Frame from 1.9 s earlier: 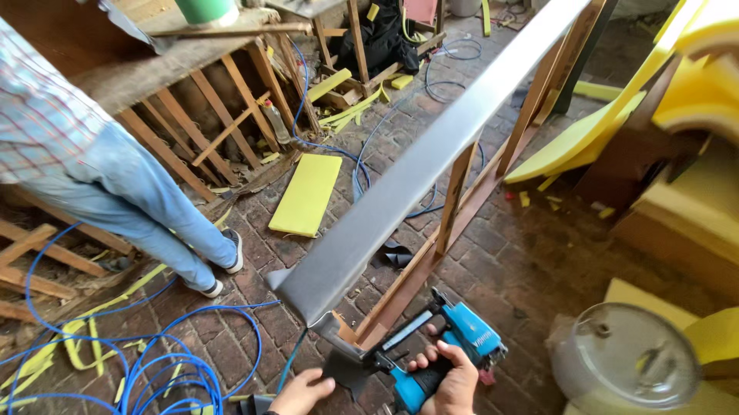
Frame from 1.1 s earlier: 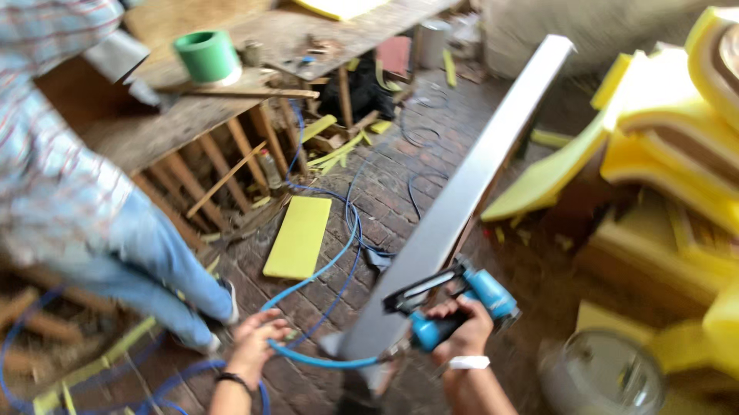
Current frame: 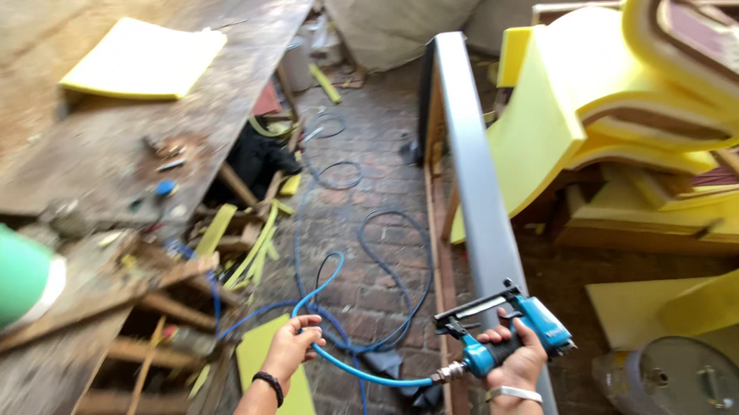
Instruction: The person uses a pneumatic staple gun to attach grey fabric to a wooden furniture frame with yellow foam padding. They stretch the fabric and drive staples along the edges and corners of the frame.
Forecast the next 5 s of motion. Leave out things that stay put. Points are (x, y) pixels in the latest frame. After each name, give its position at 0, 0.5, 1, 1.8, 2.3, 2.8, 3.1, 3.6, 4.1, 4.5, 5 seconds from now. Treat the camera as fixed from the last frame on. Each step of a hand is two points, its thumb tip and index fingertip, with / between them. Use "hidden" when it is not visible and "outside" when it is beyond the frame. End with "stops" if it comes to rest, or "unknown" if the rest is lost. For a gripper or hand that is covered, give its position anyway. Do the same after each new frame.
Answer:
blue pneumatic staple gun: (508, 330) (490, 191) (492, 103) (490, 73) (433, 91) (366, 92) (332, 105) (374, 125) (346, 163) (327, 235) (327, 378)
light blue air hose: (323, 282) (356, 199) (380, 171) (400, 91) (408, 83) (367, 112) (344, 122) (347, 136) (318, 161) hidden hidden
left hand: (322, 327)/(324, 316) (361, 186)/(369, 179) (385, 136)/(383, 142) (453, 45)/(459, 48) (451, 74)/(468, 76) (441, 85)/(459, 86) (441, 85)/(457, 89) (442, 105)/(454, 117) (438, 153)/(454, 166) (449, 227)/(470, 234) (468, 383)/(478, 393)
right hand: (519, 316)/(501, 309) (497, 182)/(491, 180) (496, 93)/(495, 96) (492, 66)/(493, 71) (435, 84)/(443, 96) (367, 85)/(373, 95) (336, 99)/(335, 106) (383, 120)/(381, 122) (358, 159)/(354, 161) (341, 229)/(336, 229) (345, 366)/(339, 362)

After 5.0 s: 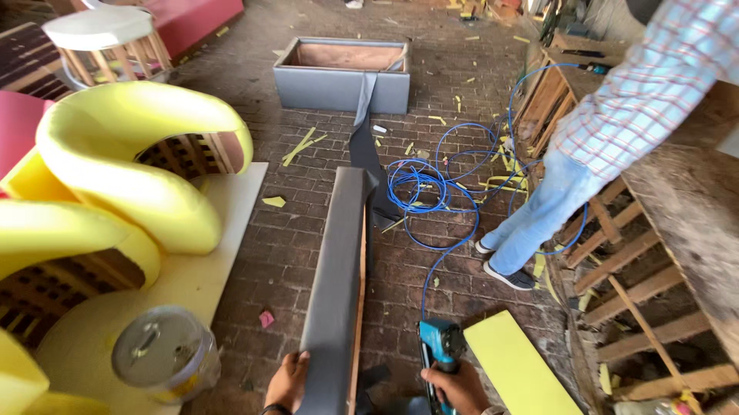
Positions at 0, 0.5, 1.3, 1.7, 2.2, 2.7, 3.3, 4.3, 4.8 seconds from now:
blue pneumatic staple gun: (440, 357) (425, 262) (382, 200) (383, 222) (391, 232) (378, 232) (374, 260) (381, 261) (378, 268)
light blue air hose: hidden hidden (369, 240) (392, 262) (382, 263) (377, 270) (380, 291) hidden hidden
wooden frame covered with grey fabric: (335, 317) (335, 317) (350, 216) (347, 220) (350, 224) (352, 229) (350, 229) (351, 253) (355, 249)
left hand: (313, 337)/(306, 339) (337, 243)/(319, 239) (356, 205)/(347, 187) (356, 210)/(347, 187) (359, 213)/(349, 188) (358, 217)/(349, 189) (358, 243)/(348, 207) (345, 253)/(330, 231) (365, 260)/(361, 231)
right hand: (424, 369)/(431, 375) (409, 266)/(415, 273) (365, 202)/(373, 201) (371, 222)/(376, 231) (387, 236)/(385, 230) (374, 236)/(371, 234) (370, 264)/(367, 265) (366, 266)/(369, 263) (367, 277)/(370, 273)

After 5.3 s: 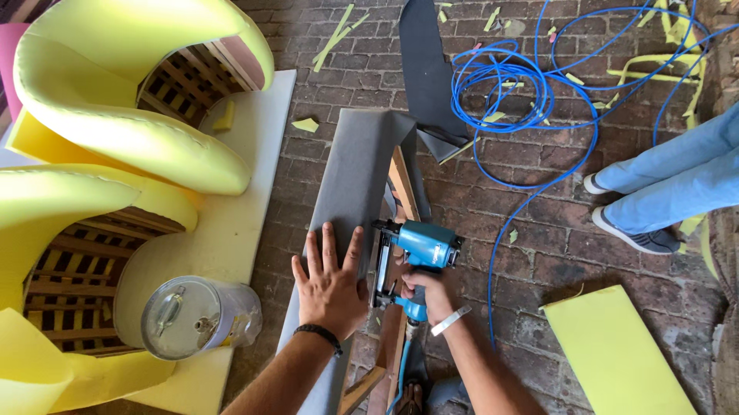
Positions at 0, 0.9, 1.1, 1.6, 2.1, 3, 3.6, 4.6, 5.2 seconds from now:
blue pneumatic staple gun: (413, 262) (381, 370) (375, 374) (382, 356) (398, 339) (387, 353) outside outside outside
light blue air hose: (402, 371) hidden hidden outside outside outside outside outside outside
wooden frame covered with grey fabric: (349, 259) (337, 291) (338, 292) (324, 307) (315, 303) (322, 322) (319, 381) outside (330, 394)
left hand: (360, 282)/(357, 224) (289, 376)/(279, 327) (302, 370)/(282, 328) (334, 394)/(320, 341) (329, 374)/(320, 315) (326, 383)/(317, 317) outside/(306, 370) outside outside
right hand: (402, 269)/(392, 257) (350, 380)/(362, 372) (340, 389)/(352, 368) (354, 368)/(361, 343) (377, 347)/(383, 337) (379, 369)/(368, 350) outside outside outside

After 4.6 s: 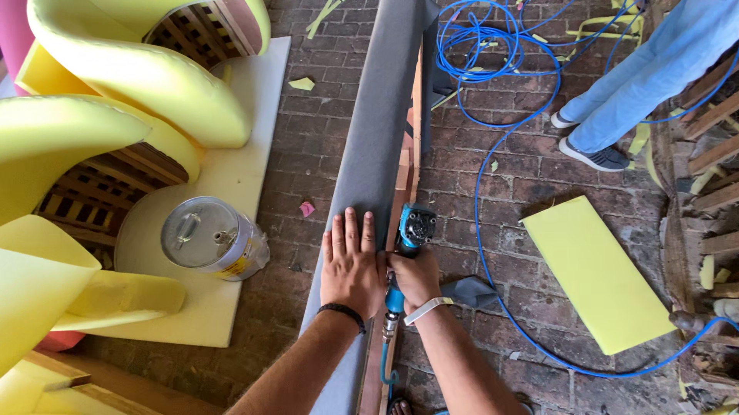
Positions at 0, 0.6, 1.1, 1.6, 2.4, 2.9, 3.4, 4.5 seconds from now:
blue pneumatic staple gun: (409, 248) (408, 241) (422, 232) (414, 279) (401, 321) (415, 321) (411, 342) outside
light blue air hose: (385, 367) (405, 353) (406, 341) (406, 383) outside outside outside outside
wooden frame covered with grey fabric: (364, 207) (364, 191) (366, 191) (365, 204) (372, 224) (367, 226) (367, 240) (354, 299)
left hand: (382, 250)/(365, 209) (371, 261)/(369, 208) (372, 262)/(369, 209) (373, 265)/(367, 210) (352, 319)/(333, 276) (360, 349)/(360, 289) (360, 351)/(360, 291) (330, 404)/(321, 362)
right hand: (388, 256)/(385, 247) (389, 249)/(393, 250) (416, 235)/(404, 228) (408, 288)/(399, 279) (377, 324)/(389, 307) (402, 323)/(406, 315) (401, 344)/(394, 341) (383, 410)/(383, 406)

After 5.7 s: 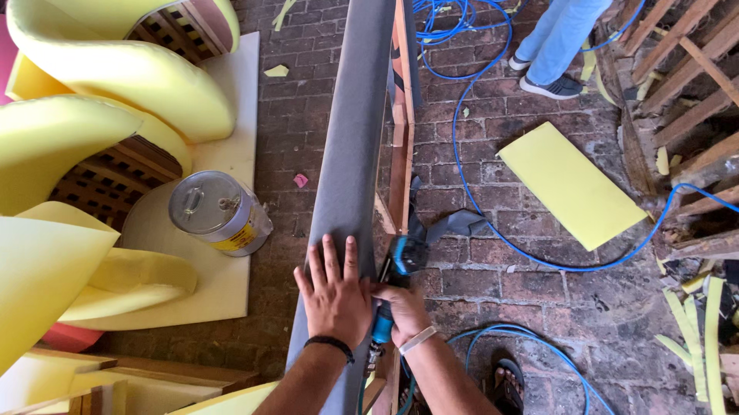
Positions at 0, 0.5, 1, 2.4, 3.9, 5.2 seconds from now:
blue pneumatic staple gun: (396, 277) (407, 269) (399, 306) (400, 395) (400, 409) outside
light blue air hose: (497, 329) (507, 323) (514, 326) (518, 381) (517, 413) outside
wooden frame covered with grey fabric: (352, 190) (349, 180) (347, 196) (338, 269) (353, 307) (323, 363)
left hand: (363, 279)/(346, 237) (357, 285)/(346, 233) (357, 291)/(339, 235) (346, 406)/(308, 344) outside/(351, 384) outside
right hand: (366, 280)/(369, 272) (398, 273)/(388, 263) (389, 320)/(382, 311) (386, 406)/(386, 404) outside/(386, 410) outside

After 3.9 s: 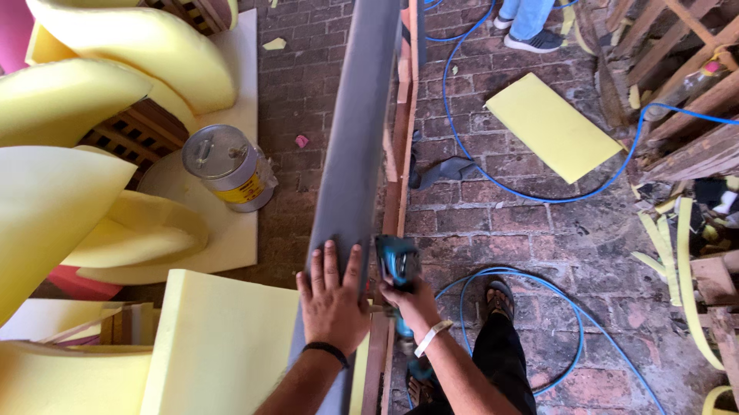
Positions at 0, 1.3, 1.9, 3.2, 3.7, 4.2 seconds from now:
blue pneumatic staple gun: (397, 280) (381, 333) (358, 376) (369, 401) outside outside
light blue air hose: (497, 270) (502, 304) (495, 332) (502, 337) (491, 349) (488, 349)
wooden frame covered with grey fabric: (352, 179) (329, 219) (321, 255) (320, 274) (299, 303) (291, 327)
left hand: (359, 294)/(353, 243) (348, 335)/(318, 264) (325, 391)/(308, 347) (321, 394)/(314, 337) outside outside
right hand: (381, 290)/(384, 283) (370, 338)/(371, 337) (336, 386)/(341, 377) (362, 412)/(356, 404) outside outside

